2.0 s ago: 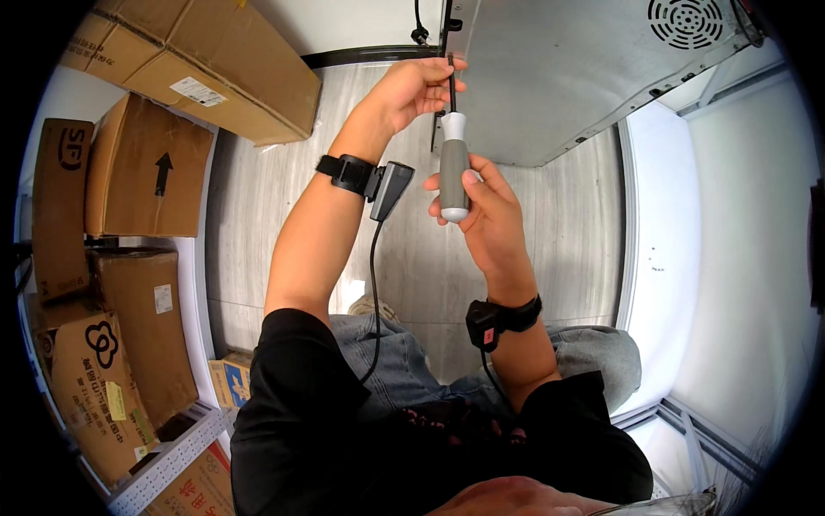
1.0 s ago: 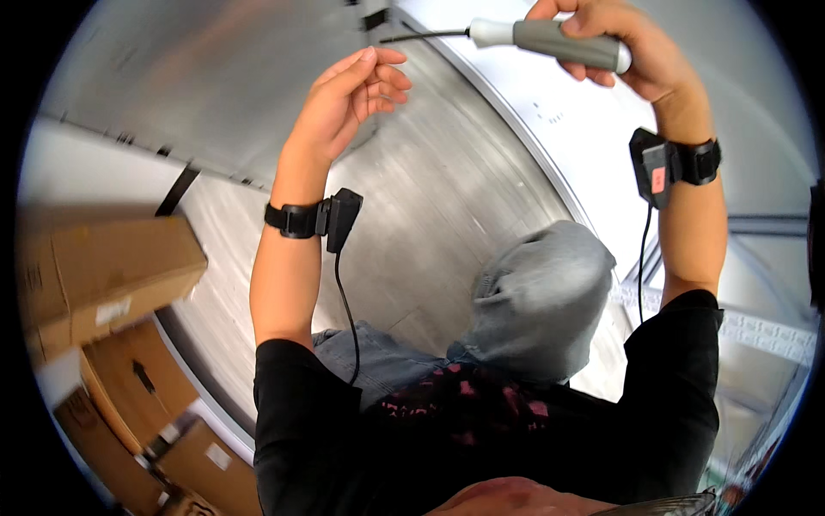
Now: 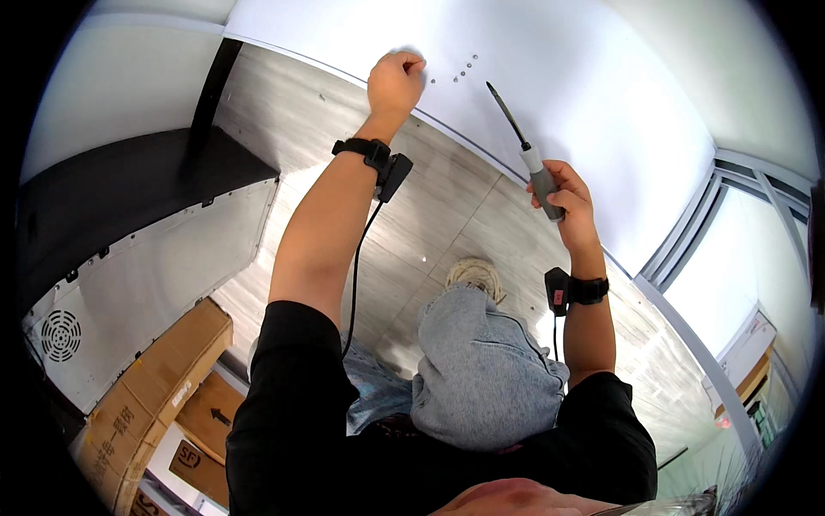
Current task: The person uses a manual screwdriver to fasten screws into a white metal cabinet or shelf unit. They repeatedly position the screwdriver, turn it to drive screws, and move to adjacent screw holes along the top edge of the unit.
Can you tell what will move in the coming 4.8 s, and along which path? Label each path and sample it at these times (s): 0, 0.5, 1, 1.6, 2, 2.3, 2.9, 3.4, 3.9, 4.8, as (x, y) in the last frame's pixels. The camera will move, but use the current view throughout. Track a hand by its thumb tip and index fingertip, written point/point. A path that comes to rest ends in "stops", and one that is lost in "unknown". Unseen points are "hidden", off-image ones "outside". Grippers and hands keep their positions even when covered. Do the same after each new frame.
gray and white screwdriver: (531, 157) (416, 174) (289, 239) (178, 316) (224, 317) (239, 326) stops
small metal screw: (419, 66) (327, 151) (242, 255) (185, 294) (206, 288) stops
left hand: (422, 64)/(415, 56) (311, 156)/(320, 151) (237, 257)/(241, 254) (184, 297)/(186, 291) (205, 291)/(207, 285) (205, 294)/(208, 288) (203, 295)/(204, 288) (203, 295)/(204, 289) (201, 295)/(202, 289) (202, 295)/(210, 290)
right hand: (553, 195)/(537, 165) (439, 184)/(431, 173) (303, 240)/(300, 232) (180, 323)/(170, 304) (237, 333)/(229, 307) (250, 345)/(250, 323) (246, 346)/(246, 326) (244, 346)/(246, 327) (245, 345)/(246, 327) (238, 348)/(246, 335)

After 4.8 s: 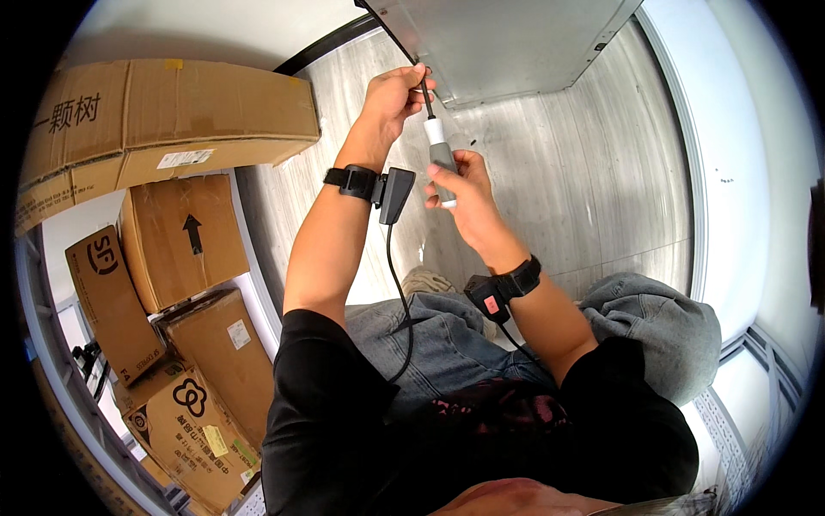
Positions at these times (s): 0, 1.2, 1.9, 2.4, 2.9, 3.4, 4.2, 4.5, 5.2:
gray and white screwdriver: (436, 135) (441, 131) (443, 128) (442, 128) (443, 129) (456, 126) hidden (780, 235) (713, 244)
small metal screw: (753, 199) (753, 199) (753, 199) (753, 199) (753, 199) (753, 199) (753, 199) (753, 199) (722, 168)
left hand: (421, 67)/(430, 74) (432, 75)/(430, 86) (425, 73)/(428, 83) (430, 71)/(432, 65) (431, 74)/(432, 61) (435, 72)/(439, 67) (686, 51)/(685, 80) (712, 156)/(708, 156) (703, 162)/(701, 157)
right hand: (437, 161)/(442, 158) (461, 145)/(444, 159) (458, 140)/(444, 155) (461, 140)/(446, 154) (470, 141)/(440, 154) (484, 135)/(456, 152) unknown

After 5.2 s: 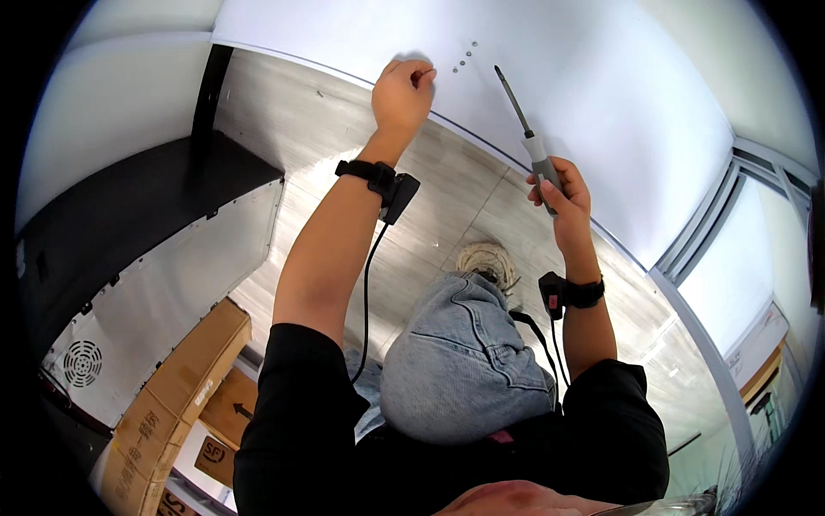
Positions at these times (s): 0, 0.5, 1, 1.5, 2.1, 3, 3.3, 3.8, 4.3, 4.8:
gray and white screwdriver: (535, 148) (418, 179) (351, 228) (336, 224) (335, 227) (328, 202) stops
small metal screw: (431, 71) (319, 155) (274, 239) (291, 223) (296, 203) (288, 174) (289, 175) (283, 179) stops
left hand: (432, 73)/(426, 71) (325, 155)/(331, 151) (285, 231)/(288, 224) (294, 222)/(298, 214) (296, 203)/(300, 196) (287, 178)/(290, 173) (291, 181)/(293, 172) (295, 177)/(297, 177) (298, 177)/(302, 176) (297, 178)/(294, 172)
right hand: (544, 182)/(543, 161) (445, 204)/(431, 173) (374, 238)/(360, 219) (354, 235)/(349, 213) (345, 244)/(350, 231) (338, 222)/(344, 205) (337, 219)/(341, 206) (338, 211)/(345, 206) (345, 199)/(348, 207) (332, 206)/(344, 214)

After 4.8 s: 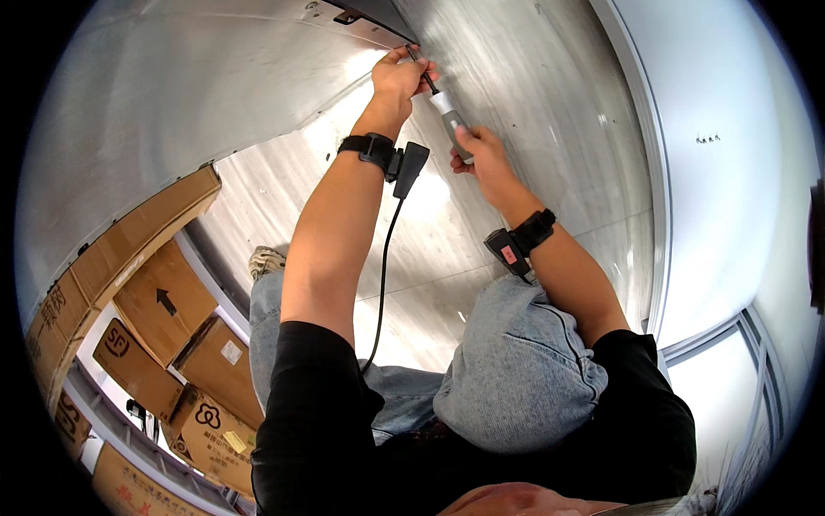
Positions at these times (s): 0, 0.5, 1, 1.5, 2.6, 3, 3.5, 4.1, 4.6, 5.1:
gray and white screwdriver: (443, 106) (444, 105) (444, 115) (585, 140) (601, 171) (504, 160) (442, 164) (347, 159) (339, 164) (335, 187)
small metal screw: (704, 146) (704, 146) (704, 146) (704, 146) (612, 89) (427, 98) (367, 137) (294, 172) (301, 151) (293, 145)
left hand: (424, 59)/(420, 51) (420, 56)/(423, 52) (425, 68)/(425, 63) (584, 64)/(585, 68) (577, 71)/(588, 75) (419, 93)/(433, 89) (370, 132)/(381, 130) (306, 158)/(312, 153) (315, 135)/(321, 130) (308, 134)/(316, 125)
right hand: (462, 122)/(454, 136) (468, 124)/(458, 141) (463, 136)/(455, 148) (577, 171)/(571, 161) (600, 202)/(597, 188) (517, 189)/(514, 177) (458, 185)/(466, 176) (369, 173)/(382, 152) (349, 179)/(368, 170) (338, 209)/(347, 199)

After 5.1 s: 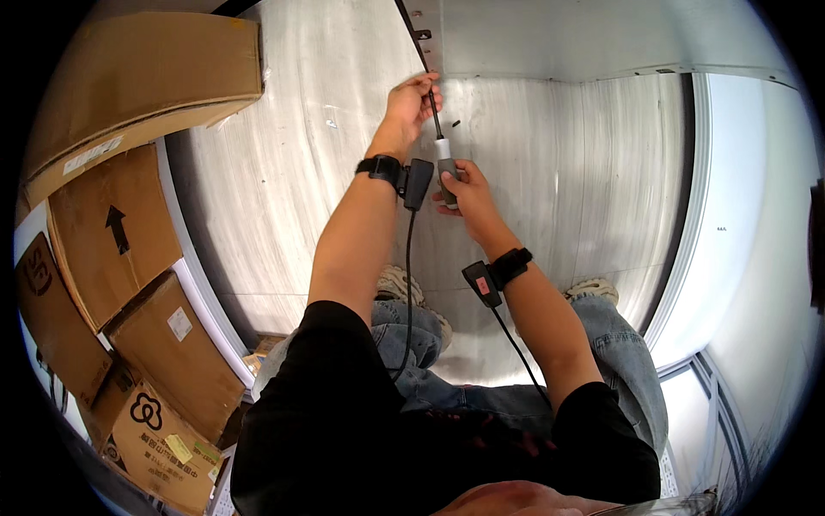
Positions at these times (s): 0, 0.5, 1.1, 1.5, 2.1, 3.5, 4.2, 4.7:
gray and white screwdriver: (443, 150) (447, 143) (444, 140) (439, 138) stops
left hand: (426, 81)/(437, 77) (432, 72)/(439, 72) (432, 81)/(439, 75) (435, 83)/(433, 73) (433, 86)/(436, 74) (433, 88)/(441, 83) (434, 88)/(437, 86) (443, 90)/(437, 86)
right hand: (445, 174)/(446, 167) (448, 166)/(450, 161) (446, 161)/(444, 156) (445, 159)/(439, 166) (452, 161)/(439, 171) (456, 156)/(433, 175) (454, 153)/(435, 169) (452, 149)/(443, 159)

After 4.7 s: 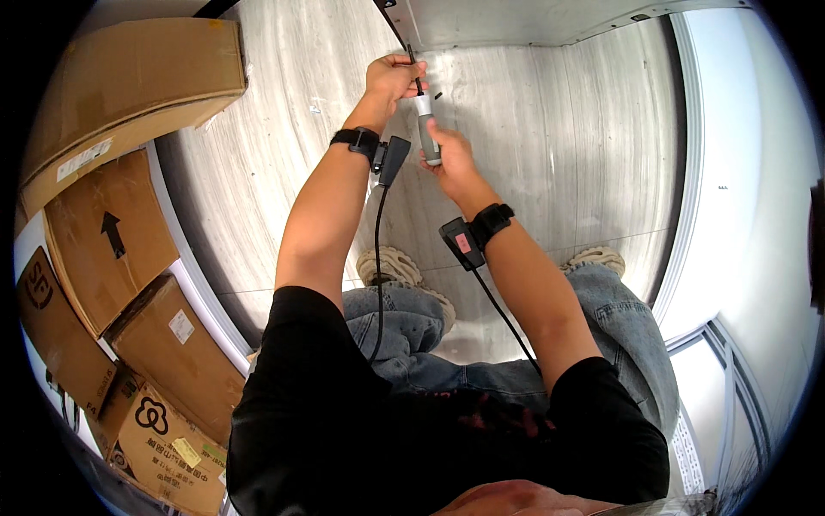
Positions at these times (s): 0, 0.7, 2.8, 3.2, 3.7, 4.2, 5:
gray and white screwdriver: (423, 107) (422, 111) (697, 228) (659, 166) (626, 151) (619, 137) (568, 146)
small metal screw: hidden hidden (704, 164) (624, 101) (555, 102) (547, 96) (565, 82)
left hand: (421, 65)/(415, 62) (422, 69)/(420, 66) (705, 161)/(703, 165) (613, 93)/(620, 102) (547, 102)/(556, 102) (539, 93)/(549, 93) (563, 78)/(565, 85)
right hand: (435, 121)/(428, 133) (429, 121)/(423, 135) (696, 242)/(690, 239) (667, 189)/(663, 183) (641, 173)/(640, 167) (635, 156)/(646, 139) (565, 170)/(563, 160)

